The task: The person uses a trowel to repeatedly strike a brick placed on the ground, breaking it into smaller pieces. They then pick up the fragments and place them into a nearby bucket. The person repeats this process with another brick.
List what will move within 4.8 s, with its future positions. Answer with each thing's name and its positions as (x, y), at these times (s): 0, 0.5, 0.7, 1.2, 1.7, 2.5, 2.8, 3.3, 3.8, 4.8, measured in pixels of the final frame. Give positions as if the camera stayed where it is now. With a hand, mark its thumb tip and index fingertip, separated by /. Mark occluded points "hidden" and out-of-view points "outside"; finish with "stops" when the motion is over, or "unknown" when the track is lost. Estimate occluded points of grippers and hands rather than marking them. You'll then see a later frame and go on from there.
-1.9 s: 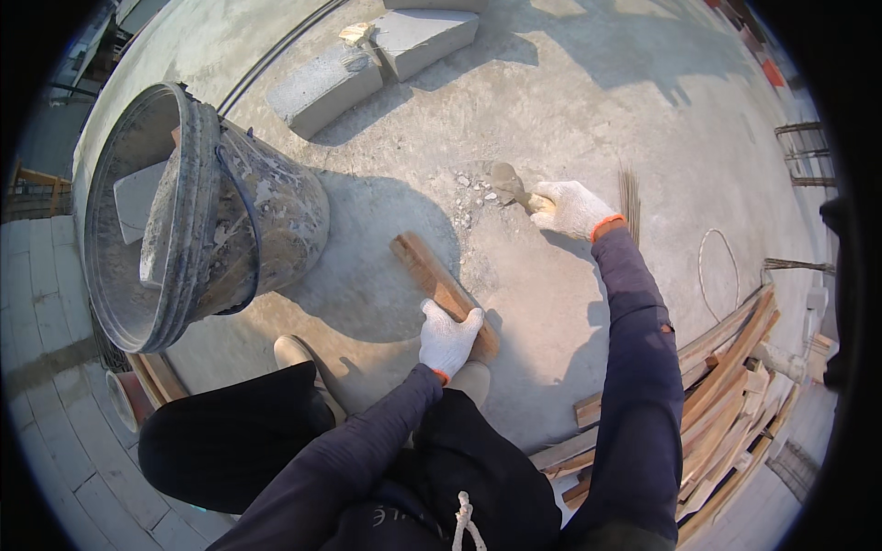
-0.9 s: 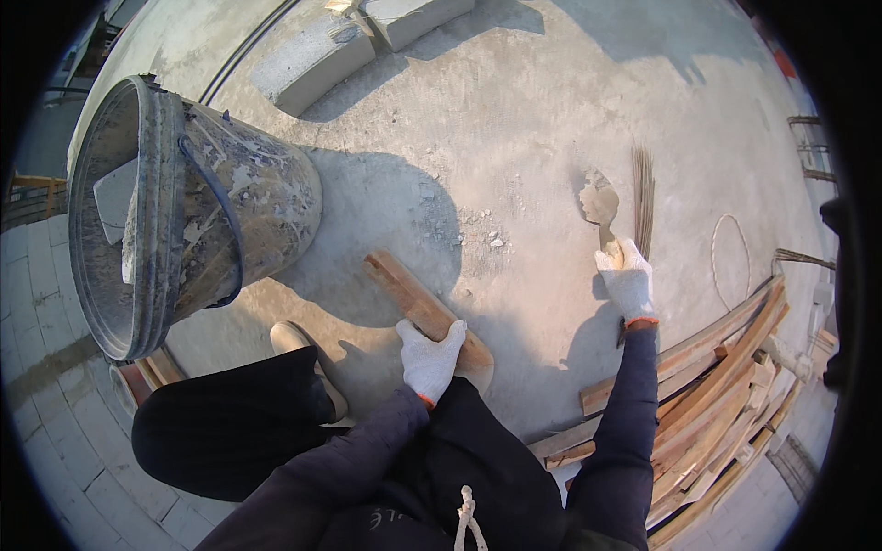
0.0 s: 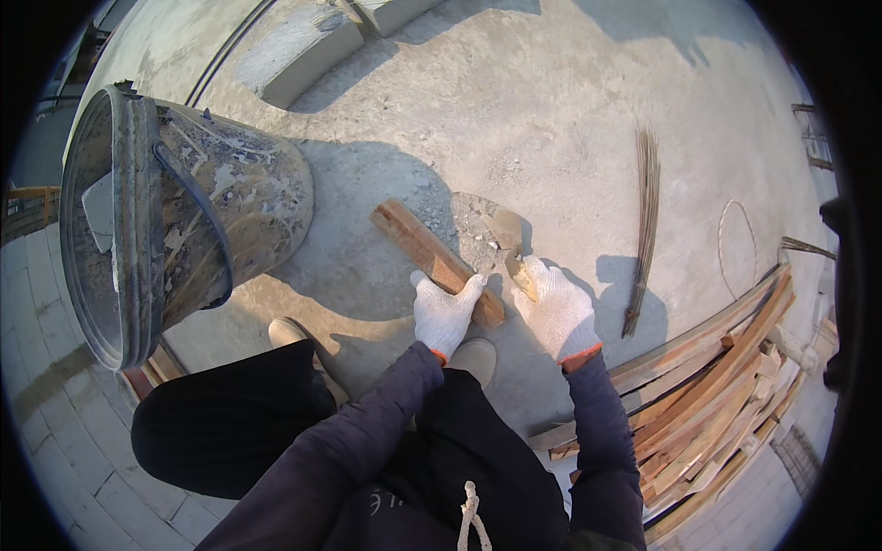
metal trowel with wooden handle: (509, 240) (535, 264) (484, 235) (472, 244) (283, 141) (582, 339) (543, 376) (541, 373) stops
short wooden plank: (437, 260) (438, 236) (440, 218) (449, 217) (333, 67) (408, 302) (385, 319) (413, 325) stops
large cement-stained bucket: (183, 225) (183, 225) (183, 225) (183, 225) (183, 225) (183, 225) (183, 225) (183, 225) (183, 225) (120, 271)
broom of thin sticks: (646, 231) (646, 231) (646, 231) (646, 231) (646, 231) (646, 231) (646, 231) (646, 231) (668, 212) (167, 178)
left hand: (479, 278)/(438, 278) (479, 258)/(439, 239) (481, 246)/(452, 238) (481, 251)/(441, 228) (305, 151)/(252, 133) (398, 359)/(371, 342) (392, 367)/(361, 349) (578, 304)/(601, 268) (44, 218)/(28, 215) (110, 363)/(118, 353)
right hand: (523, 287)/(533, 261) (525, 313)/(538, 305) (483, 290)/(497, 279) (479, 299)/(491, 283) (400, 299)/(439, 231) (558, 368)/(568, 368) (533, 391)/(543, 399) (639, 263)/(653, 262) (604, 273)/(601, 277) (253, 206)/(269, 205)

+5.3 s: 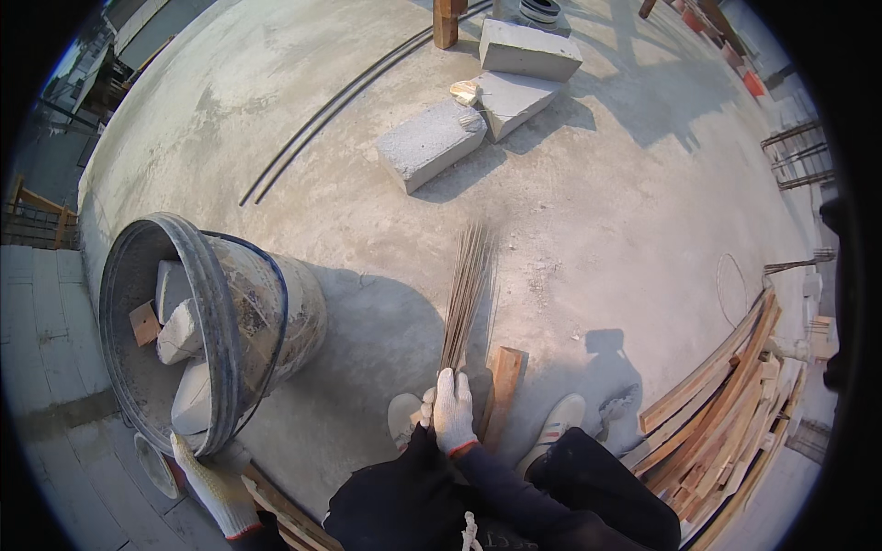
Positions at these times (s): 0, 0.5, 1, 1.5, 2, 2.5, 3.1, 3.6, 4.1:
large cement-stained bucket: (214, 333) (201, 321) stops
broom of thin sticks: (464, 310) (483, 269) (540, 273) (545, 252) (561, 264) (561, 260) (560, 260) (558, 263) (373, 208)
grey concrete block: (431, 143) (431, 143) (443, 126) (486, 105) (486, 105) (486, 105) (432, 117) (446, 79) (435, 76)
yellowish spool of string: (466, 92) (466, 92) (466, 92) (472, 96) (464, 111) (479, 92) (495, 72) stops
left hand: (163, 441)/(179, 422) (408, 250)/(373, 219) (414, 160)/(393, 107) (462, 137)/(468, 81) (460, 128)/(462, 98) (532, 91)/(479, 58) (409, 131)/(381, 81) (458, 75)/(435, 48) (383, 369)/(385, 373)
right hand: (445, 367)/(438, 377) (447, 322)/(435, 329) (482, 364)/(469, 364) (490, 362)/(485, 367) (495, 367)/(490, 369) (500, 369)/(493, 374) (501, 369)/(494, 374) (500, 374)/(493, 379) (368, 293)/(380, 298)

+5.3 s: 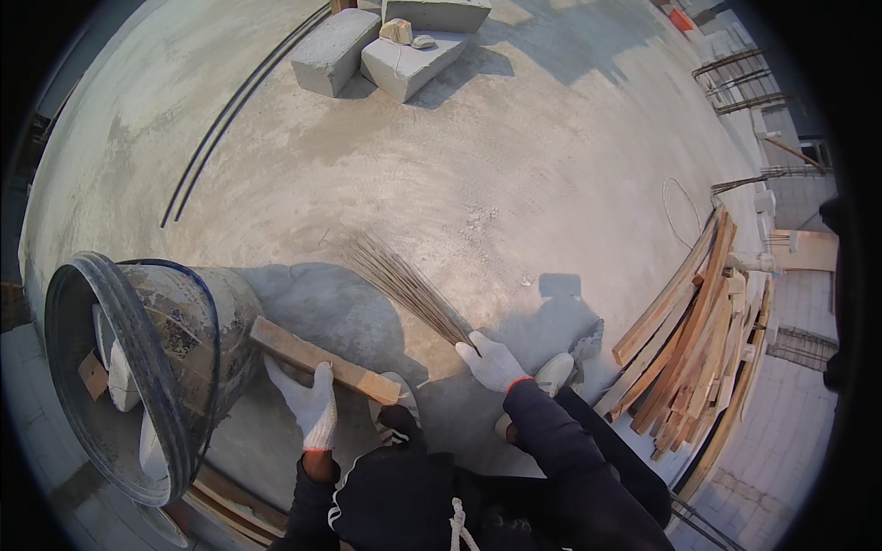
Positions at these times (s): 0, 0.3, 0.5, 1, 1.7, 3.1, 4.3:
short wooden plank: (325, 362) (349, 365) (361, 349) (326, 367) (377, 324) (375, 351) (322, 398)
broom of thin sticks: (418, 295) (514, 324) (521, 352) (545, 292) (608, 236) (517, 137) (498, 200)
left hand: (328, 365)/(273, 348) (350, 368)/(293, 339) (358, 351)/(298, 316) (314, 378)/(253, 357) (369, 314)/(311, 277) (381, 353)/(336, 349) (342, 404)/(289, 396)
right hand: (460, 346)/(469, 340) (574, 373)/(579, 364) (579, 358)/(586, 350) (594, 267)/(592, 255) (601, 283)/(607, 291) (557, 175)/(566, 173) (570, 223)/(583, 217)

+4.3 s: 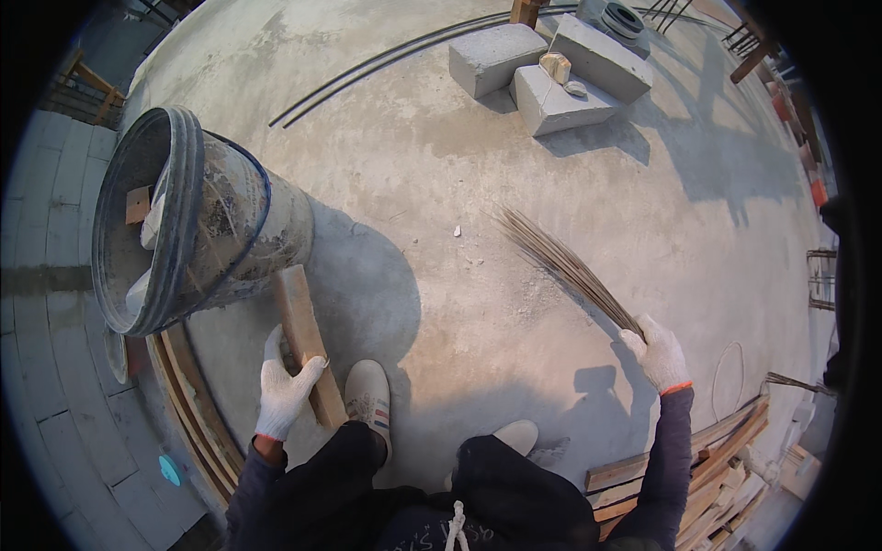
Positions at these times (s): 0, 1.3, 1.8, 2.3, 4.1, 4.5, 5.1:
metal trowel with wooden handle: (546, 455) (546, 455) (546, 455) (546, 455) (616, 377) (586, 316) (557, 283)
short wooden plank: (309, 344) (316, 323) (320, 313) (319, 275) (456, 255) (518, 254) (529, 257)
broom of thin sticks: (572, 273) (517, 326) (595, 362) (641, 374) (677, 370) stops
left hand: (323, 362)/(287, 326) (326, 344)/(294, 302) (331, 336)/(299, 291) (327, 295)/(306, 239) (468, 273)/(433, 238) (523, 276)/(502, 235) (536, 284)/(510, 241)
right hand: (623, 332)/(638, 333) (496, 386)/(502, 388) (575, 398)/(582, 394) (597, 402)/(603, 397) (588, 405)/(588, 406) (554, 348)/(567, 351) (529, 323)/(540, 319)

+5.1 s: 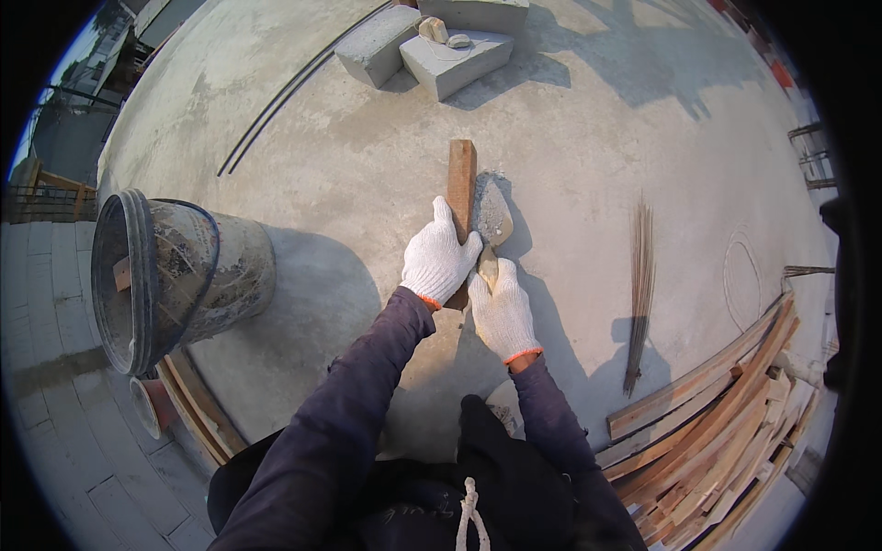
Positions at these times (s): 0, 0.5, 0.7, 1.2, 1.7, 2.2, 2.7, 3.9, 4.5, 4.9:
metal trowel with wooden handle: (492, 229) (116, 225) (100, 214) (591, 225) (513, 204) (586, 298) (488, 274) (482, 246) (474, 285) (527, 239)
short wooden plank: (460, 214) (126, 244) (110, 320) (407, 291) (451, 276) (424, 280) (454, 264) (316, 278) (431, 295) (422, 291)
left hand: (475, 237)/(438, 204) (136, 241)/(116, 258) (101, 298)/(95, 314) (417, 294)/(384, 276) (475, 288)/(428, 267) (439, 294)/(398, 261) (472, 276)/(432, 242) (320, 295)/(284, 266) (459, 313)/(423, 298) (442, 296)/(405, 285)
right hand: (475, 277)/(490, 270) (169, 271)/(182, 240) (143, 249)/(148, 215) (596, 255)/(605, 257) (545, 234)/(547, 217) (579, 341)/(590, 333) (484, 321)/(499, 305) (510, 304)/(519, 282) (467, 331)/(482, 320) (528, 281)/(541, 279)

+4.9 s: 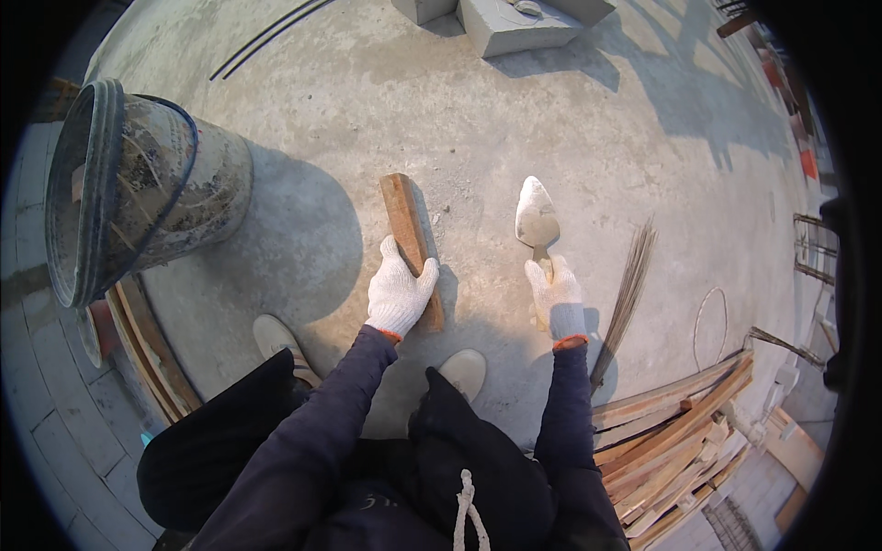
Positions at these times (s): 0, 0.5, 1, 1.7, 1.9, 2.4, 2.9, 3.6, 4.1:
metal trowel with wooden handle: (537, 226) (510, 134) (469, 224) (54, 145) (166, 28) (539, 301) (459, 189) (400, 194) (33, 160)
short wooden plank: (411, 249) (424, 227) (426, 228) (56, 223) (85, 223) (403, 277) (382, 221) (371, 208) (41, 241)
left hand: (431, 260)/(392, 239) (448, 240)/(406, 213) (451, 237)/(409, 209) (49, 203)/(47, 219) (84, 214)/(75, 213) (422, 288)/(381, 261) (399, 229)/(363, 213) (386, 220)/(353, 204) (32, 233)/(35, 238)
right hand: (524, 267)/(536, 267) (523, 169)/(536, 160) (474, 267)/(489, 258) (85, 175)/(109, 118) (212, 109)/(249, 54) (522, 336)/(530, 338) (457, 234)/(477, 229) (403, 226)/(422, 230) (67, 168)/(71, 123)

